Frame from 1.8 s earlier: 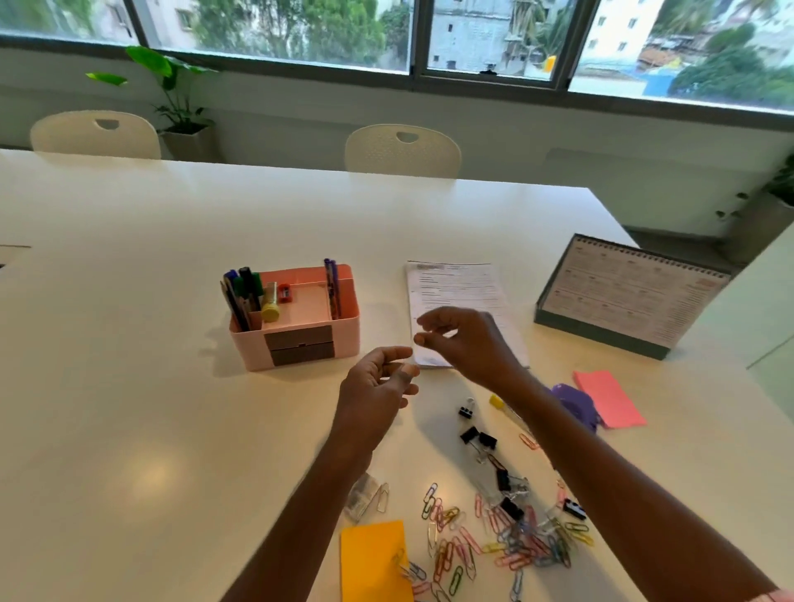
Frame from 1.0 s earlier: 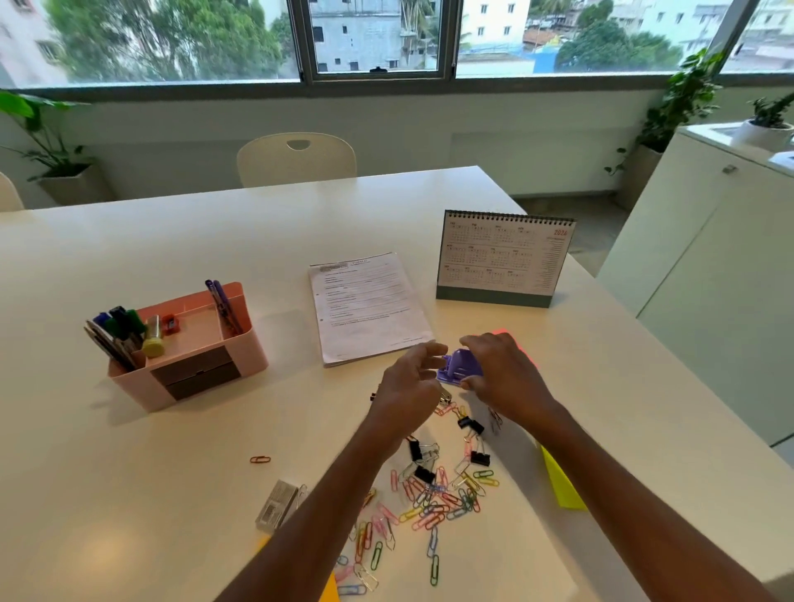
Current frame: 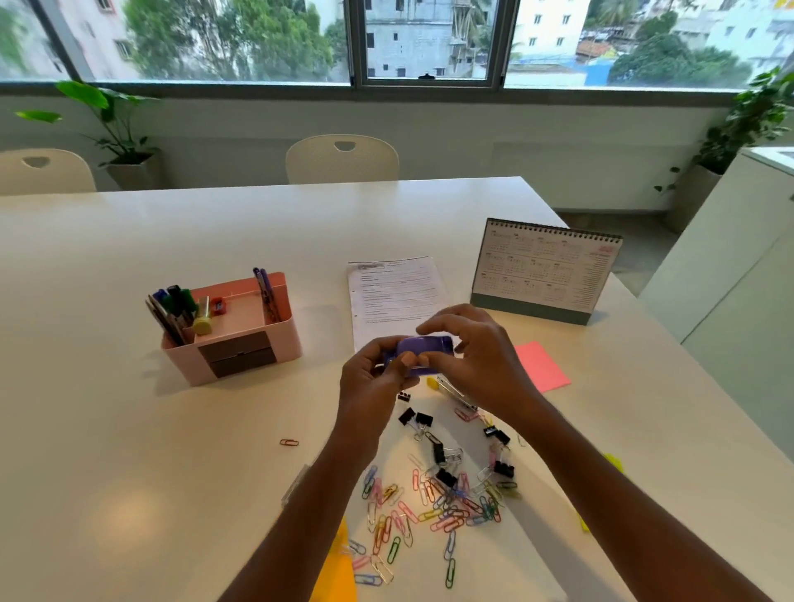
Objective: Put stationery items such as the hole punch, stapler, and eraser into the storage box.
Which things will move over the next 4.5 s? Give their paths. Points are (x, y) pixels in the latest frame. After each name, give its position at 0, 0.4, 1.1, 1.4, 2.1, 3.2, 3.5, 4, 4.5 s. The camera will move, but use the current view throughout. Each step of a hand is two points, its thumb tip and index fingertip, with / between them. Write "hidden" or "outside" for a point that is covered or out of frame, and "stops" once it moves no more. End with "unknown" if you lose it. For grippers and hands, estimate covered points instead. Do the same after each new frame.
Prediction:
purple hole punch: (422, 351) (345, 344) (267, 277) (262, 287) (269, 303) (269, 314) stops
left hand: (410, 356)/(409, 341) (327, 346)/(330, 333) (259, 324)/(286, 329) (261, 343)/(279, 344) (259, 350)/(270, 348) (272, 367)/(284, 360) (303, 391)/(310, 381) (325, 419)/(331, 404) (343, 415)/(349, 400)
right hand: (420, 354)/(420, 328) (362, 356)/(357, 314) (285, 285)/(289, 245) (273, 295)/(273, 260) (277, 319)/(271, 294) (304, 358)/(303, 330) (316, 425)/(311, 384) (406, 411)/(410, 379) (437, 390)/(441, 363)

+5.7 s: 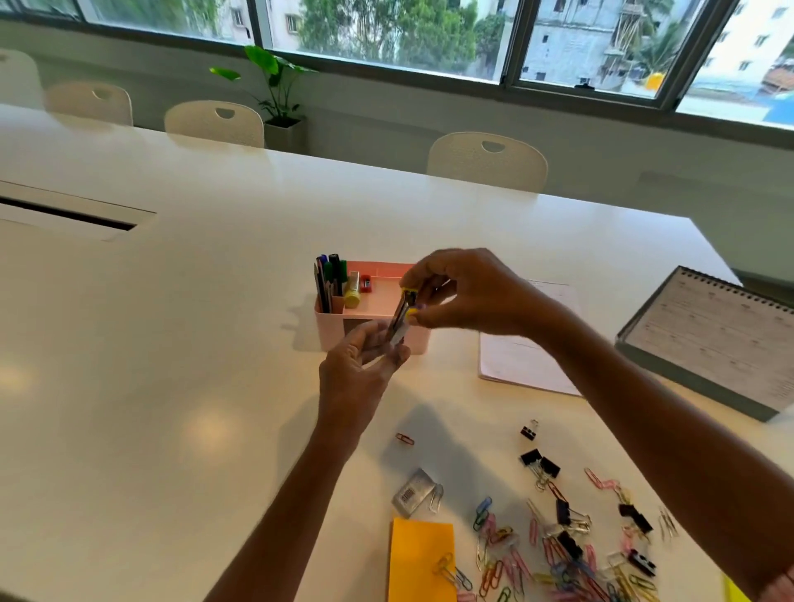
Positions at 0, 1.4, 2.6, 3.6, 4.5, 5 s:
yellow and silver stapler: (401, 317) (369, 275) stops
white wrapped eraser: (413, 492) (413, 492) (413, 492) (403, 372) (355, 254) (362, 266)
left hand: (407, 345)/(393, 320) (356, 351)/(350, 333) (419, 445)/(413, 412) (398, 365)/(402, 364) (385, 380)/(394, 377) (387, 380)/(394, 376)
right hand: (413, 313)/(407, 280) (369, 274)/(357, 270) (411, 339)/(396, 288) (408, 381)/(396, 357) (358, 246)/(349, 246) (365, 258)/(349, 266)

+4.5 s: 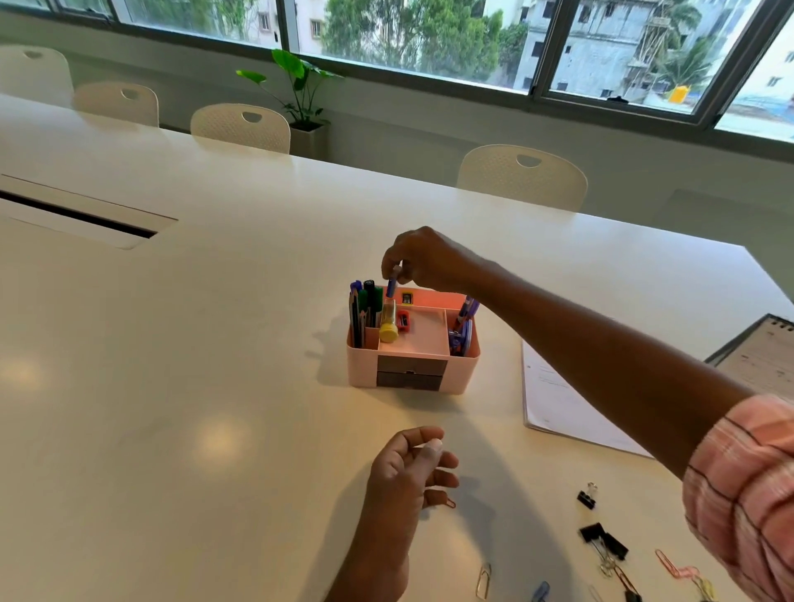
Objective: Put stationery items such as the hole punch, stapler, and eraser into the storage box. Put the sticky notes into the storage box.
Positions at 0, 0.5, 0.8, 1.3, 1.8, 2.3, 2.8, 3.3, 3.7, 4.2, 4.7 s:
left hand: (431, 437)/(441, 433) (432, 436)/(439, 430) (427, 439)/(431, 428) (420, 446)/(430, 428) (438, 434)/(440, 414) (474, 457)/(474, 431) (505, 595)/(501, 543) outside outside outside outside
right hand: (399, 274)/(388, 273) (403, 286)/(386, 294) (401, 298)/(382, 301) (409, 290)/(382, 297) (441, 287)/(417, 272) (520, 399)/(508, 350) outside/(535, 536) outside outside outside outside

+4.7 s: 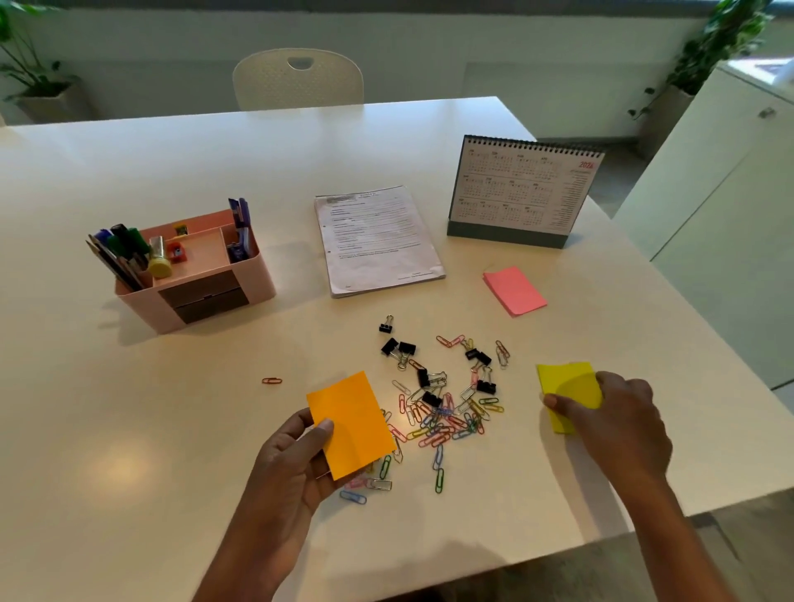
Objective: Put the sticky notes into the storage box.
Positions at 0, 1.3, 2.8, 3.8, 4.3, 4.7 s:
orange sticky note pad: (351, 425) hidden (359, 349) (321, 329) (273, 257) (201, 151)
yellow sticky note pad: (568, 392) (387, 403) hidden hidden hidden hidden
pink sticky note pad: (514, 290) (514, 290) (379, 390) (326, 350) (280, 278) (204, 177)
left hand: (329, 422)/(341, 405) (367, 412)/(379, 386) (348, 399)/(353, 376) (309, 353)/(306, 332) (256, 268)/(257, 250) (164, 158)/(156, 134)
right hand: (551, 397)/(591, 388) (414, 391)/(424, 377) (402, 393)/(408, 376) (342, 350)/(339, 343) (297, 251)/(284, 237) (227, 147)/(215, 137)

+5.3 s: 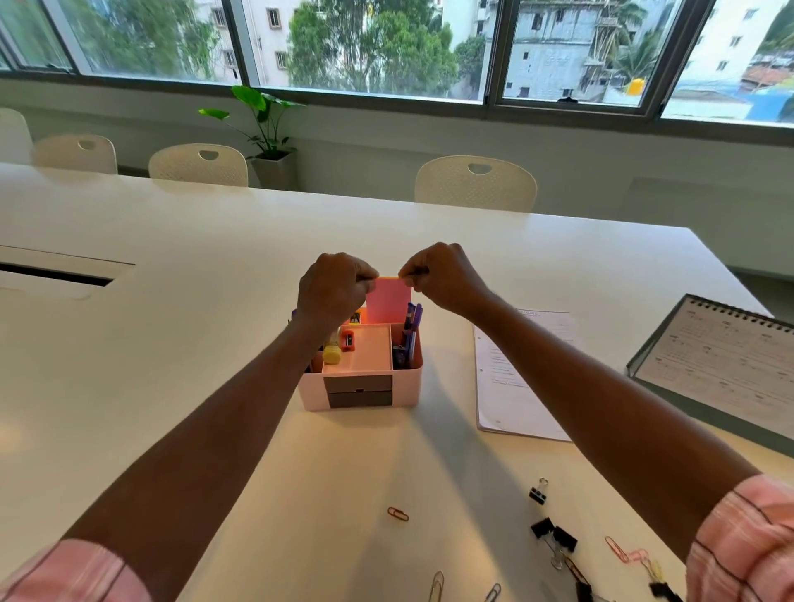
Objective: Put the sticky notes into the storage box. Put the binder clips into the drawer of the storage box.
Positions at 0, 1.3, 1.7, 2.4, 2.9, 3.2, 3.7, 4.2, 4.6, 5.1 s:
dark translucent drawer: (360, 398) (360, 398) (360, 398) (360, 398) (360, 398) (359, 401) (360, 403) (360, 424) stops
left hand: (375, 278)/(375, 268) (376, 310)/(373, 293) (378, 301)/(374, 273) (437, 371)/(429, 332) (366, 444)/(354, 396) (364, 437)/(356, 386) (366, 438)/(358, 388) (371, 474)/(355, 419) (377, 484)/(355, 423) (513, 536)/(525, 498)
right hand: (414, 278)/(406, 276) (414, 301)/(409, 299) (414, 292)/(420, 295) (465, 360)/(470, 359) (511, 503)/(505, 485) (533, 551)/(522, 520) outside/(580, 584) outside outside outside

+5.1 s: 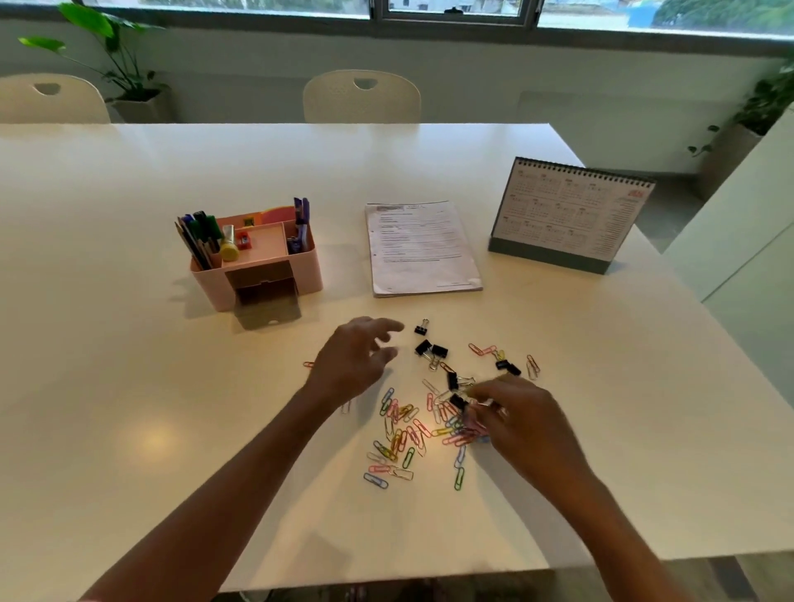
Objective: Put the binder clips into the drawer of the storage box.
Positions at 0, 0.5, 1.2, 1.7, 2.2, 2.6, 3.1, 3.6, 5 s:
small black binder clip: (421, 330) (421, 330) (421, 330) (421, 330) (421, 330) (421, 330) (421, 330) (421, 330) (364, 313)
black binder clip: (439, 351) (439, 351) (439, 351) (439, 351) (443, 347) (436, 351) (431, 352) (423, 354) (318, 336)
black binder clip: (453, 380) (453, 380) (453, 380) (453, 380) (453, 380) (453, 380) (453, 380) hidden (369, 324)
black binder clip: (458, 402) (464, 405) (473, 408) (468, 413) (470, 419) (468, 412) hidden hidden (366, 339)
left hand: (396, 349)/(403, 322) (425, 352)/(432, 336) (392, 340)/(406, 328) (426, 323)/(414, 332) (441, 347)/(446, 331) (438, 348)/(434, 340) (434, 357)/(433, 339) (431, 364)/(425, 347) (275, 304)/(328, 300)
right hand: (470, 408)/(466, 392) (450, 408)/(455, 395) (471, 402)/(461, 383) (464, 405)/(457, 394) (464, 408)/(454, 394) (465, 422)/(457, 399) (456, 368)/(452, 354) (439, 365)/(442, 360) (370, 296)/(343, 306)

